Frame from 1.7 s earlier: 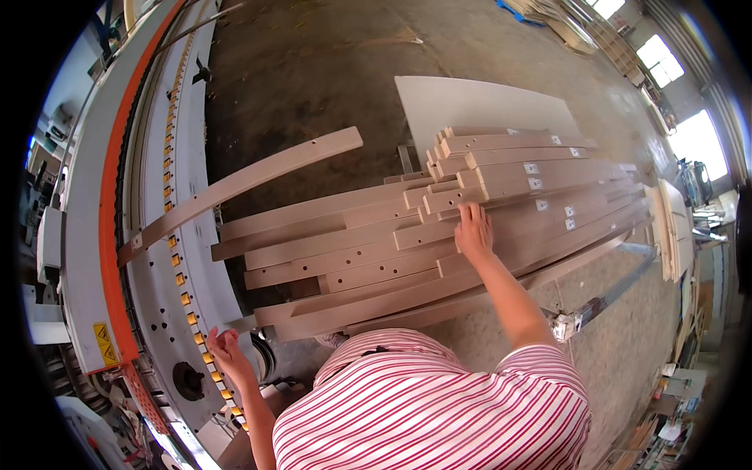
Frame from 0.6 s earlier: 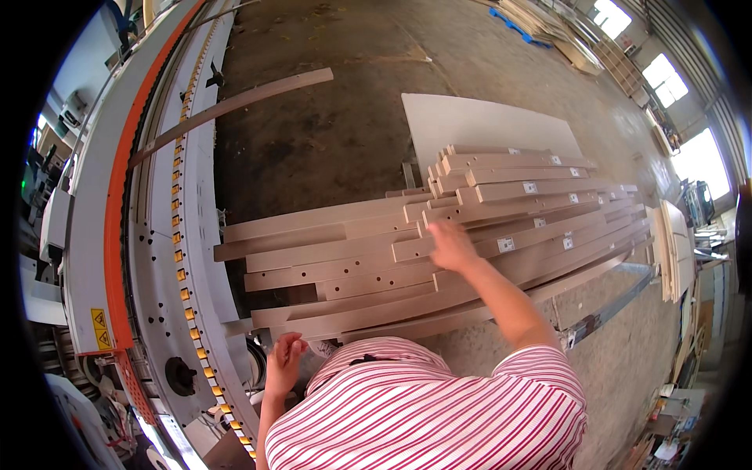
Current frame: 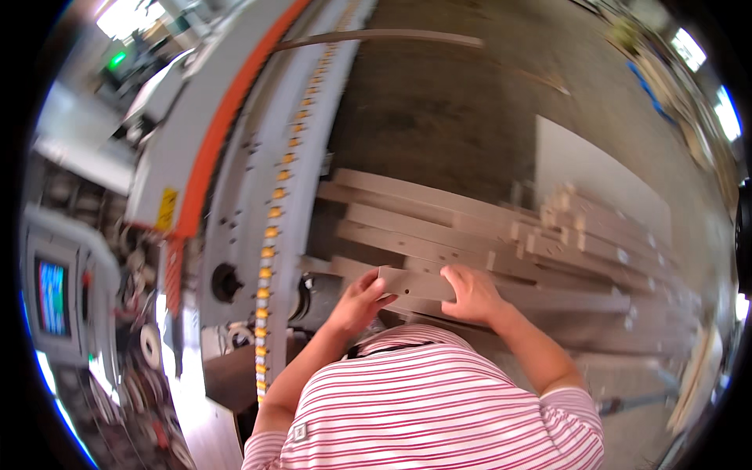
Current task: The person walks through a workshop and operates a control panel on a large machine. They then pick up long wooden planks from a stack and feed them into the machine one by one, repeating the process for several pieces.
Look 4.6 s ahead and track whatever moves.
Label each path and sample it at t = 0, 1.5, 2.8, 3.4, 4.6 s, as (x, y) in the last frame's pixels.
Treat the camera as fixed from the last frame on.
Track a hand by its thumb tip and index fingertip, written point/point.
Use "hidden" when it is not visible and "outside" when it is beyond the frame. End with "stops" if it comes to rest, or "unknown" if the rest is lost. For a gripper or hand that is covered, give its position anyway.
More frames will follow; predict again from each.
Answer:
long wooden plank: (505, 294) (294, 277) outside stops
long wooden plank with drilled holes: hidden hidden (567, 290) (305, 303) (246, 274)
left hand: (377, 279)/(384, 271) (212, 258)/(226, 253) (368, 279)/(371, 273) (213, 273)/(219, 271) (212, 256)/(225, 252)
right hand: (449, 300)/(447, 275) (368, 304)/(357, 270) (463, 290)/(463, 271) (453, 309)/(455, 283) (384, 303)/(376, 270)

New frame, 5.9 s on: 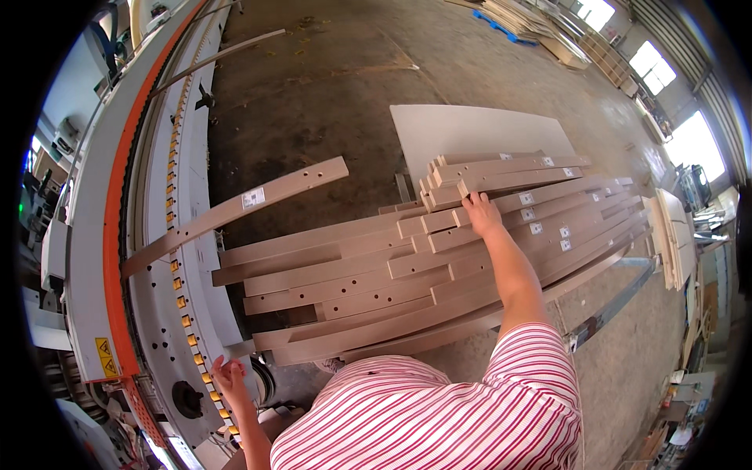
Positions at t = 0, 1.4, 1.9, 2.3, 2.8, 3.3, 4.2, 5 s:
long wooden plank with label: (538, 196) (228, 402) (202, 415) (190, 418) (177, 406) (212, 316) (95, 252) (95, 252)
long wooden plank with drilled holes: hidden hidden hidden hidden hidden hidden (255, 358) (232, 369)
left hand: (232, 365)/(223, 357) (209, 366)/(212, 361) (172, 389)/(177, 381) (167, 390)/(173, 377) (164, 384)/(172, 373) (151, 341)/(160, 334) (198, 370)/(205, 366) (165, 387)/(171, 374)
right hand: (477, 217)/(468, 204) (344, 346)/(324, 319) (333, 360)/(309, 334) (314, 369)/(290, 342) (309, 360)/(286, 334) (291, 308)/(261, 282) (340, 344)/(315, 322) (325, 359)/(297, 333)

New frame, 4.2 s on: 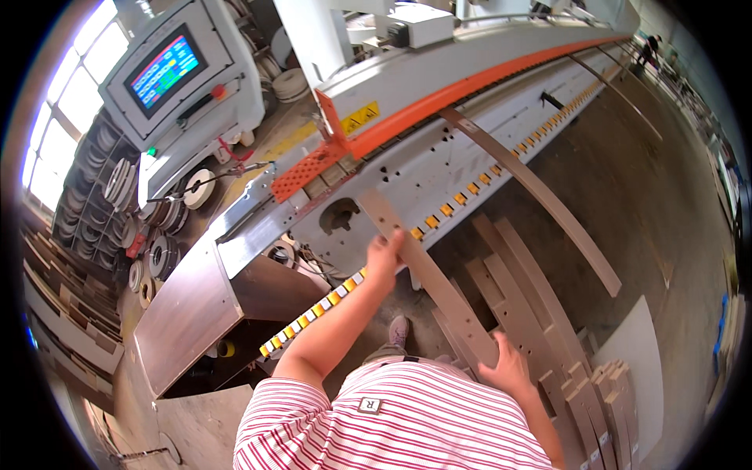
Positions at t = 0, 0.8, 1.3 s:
long wooden plank with drilled holes: (442, 290) (416, 268) (419, 261)
left hand: (400, 232)/(402, 235) (346, 189)/(361, 193) (350, 185)/(365, 191)
right hand: (483, 363)/(496, 335) (468, 357)/(483, 324) (476, 350)/(487, 318)

